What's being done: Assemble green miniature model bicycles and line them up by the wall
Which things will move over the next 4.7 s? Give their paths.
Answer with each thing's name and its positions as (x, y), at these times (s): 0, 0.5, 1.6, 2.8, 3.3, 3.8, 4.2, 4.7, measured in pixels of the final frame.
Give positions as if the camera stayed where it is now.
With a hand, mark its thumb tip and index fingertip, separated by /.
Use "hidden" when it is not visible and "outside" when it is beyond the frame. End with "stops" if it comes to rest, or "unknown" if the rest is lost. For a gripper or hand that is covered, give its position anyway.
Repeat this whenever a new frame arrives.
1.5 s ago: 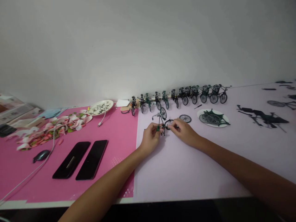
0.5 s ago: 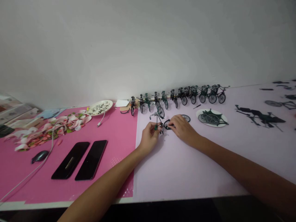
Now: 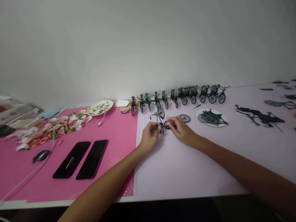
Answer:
partly assembled green model bicycle: (159, 121) (160, 121) (153, 119) (156, 119) (158, 122) stops
small thin screwdriver: (170, 124) (170, 122) (175, 114) (179, 120) (172, 127) (172, 127) (170, 129) (170, 130)
left hand: (163, 127)/(160, 126) (163, 128)/(161, 127) (159, 125)/(149, 126) (159, 128)/(153, 129) (165, 131)/(156, 130) stops
right hand: (170, 126)/(167, 122) (171, 124)/(167, 121) (177, 116)/(172, 115) (179, 121)/(180, 123) (170, 124)/(170, 127) (170, 125)/(170, 128) stops

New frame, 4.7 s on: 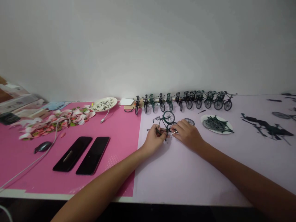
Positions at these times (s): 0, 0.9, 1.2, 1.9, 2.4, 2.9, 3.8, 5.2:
left hand: (167, 133)/(160, 131) (168, 132)/(164, 126) stops

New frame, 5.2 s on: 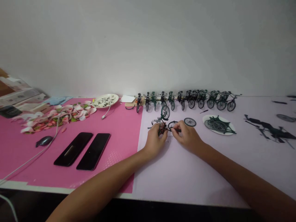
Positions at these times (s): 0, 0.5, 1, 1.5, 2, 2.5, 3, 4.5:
small thin screwdriver: (175, 129) (174, 129) (174, 129) (179, 126) (179, 125) (183, 116) (184, 124) (178, 128)
left hand: (166, 131)/(166, 125) (166, 132)/(166, 127) (166, 129)/(164, 128) (166, 128)/(164, 129) (166, 126)/(164, 127) (163, 125)/(163, 128) (163, 125)/(163, 129) (169, 130)/(171, 131)
right hand: (172, 129)/(175, 129) (172, 129)/(175, 130) (171, 129)/(173, 130) (176, 125)/(178, 128) (176, 124)/(177, 128) (184, 118)/(178, 115) (178, 126)/(180, 127) (173, 127)/(173, 128)

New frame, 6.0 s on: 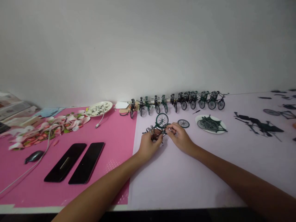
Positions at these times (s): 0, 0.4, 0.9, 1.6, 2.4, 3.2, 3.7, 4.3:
partly assembled green model bicycle: (159, 127) (158, 127) (158, 127) (159, 127) (158, 126) (155, 125) (152, 124) (151, 123)
small thin screwdriver: (172, 130) (172, 130) (171, 131) (171, 131) (171, 132) (171, 134) (184, 121) (183, 123)
left hand: (162, 135)/(163, 136) (161, 134)/(162, 135) (160, 132)/(162, 135) (161, 132)/(163, 131) (162, 131)/(164, 130) (162, 129)/(163, 128) (157, 129)/(159, 126) (155, 129)/(158, 126)
right hand: (166, 129)/(166, 131) (166, 129)/(165, 131) (165, 131)/(164, 131) (164, 131)/(165, 131) (164, 133)/(166, 136) (163, 136)/(165, 138) (180, 121)/(180, 122) (180, 124)/(180, 124)

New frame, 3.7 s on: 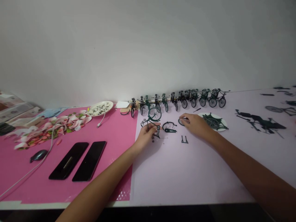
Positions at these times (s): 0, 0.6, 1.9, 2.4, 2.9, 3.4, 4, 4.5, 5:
green chain guard and rear fender piece: (169, 128) (169, 128) (169, 128) (169, 128) (167, 126) (165, 127) (164, 130) stops
small thin screwdriver: (184, 119) (184, 121) (178, 125) (177, 127) (175, 127) (174, 128) (170, 133) (170, 134) (172, 131)
right hand: (181, 119)/(180, 120) (180, 122)/(180, 122) (176, 126)/(176, 126) (171, 129)/(172, 128) (172, 127)/(171, 129) (167, 129)/(166, 130) (164, 134)/(167, 138) (163, 134)/(170, 139) (164, 132)/(164, 131)

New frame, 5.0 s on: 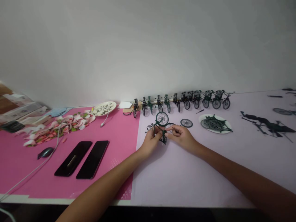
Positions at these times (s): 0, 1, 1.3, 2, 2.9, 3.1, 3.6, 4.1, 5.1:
left hand: (163, 132)/(164, 130) (171, 138)/(166, 130) (171, 139)/(166, 131) (170, 138)/(166, 130) (169, 137)/(165, 130) (169, 137)/(165, 130) (170, 137)/(165, 131) (170, 136)/(165, 130) (168, 136)/(165, 131)
right hand: (166, 133)/(166, 132) (167, 130)/(167, 131) (167, 130)/(169, 132) (170, 126)/(168, 130) (173, 133)/(172, 132) (172, 131)/(171, 131) (168, 135)/(166, 135) (167, 133)/(169, 133) (167, 134)/(169, 127)

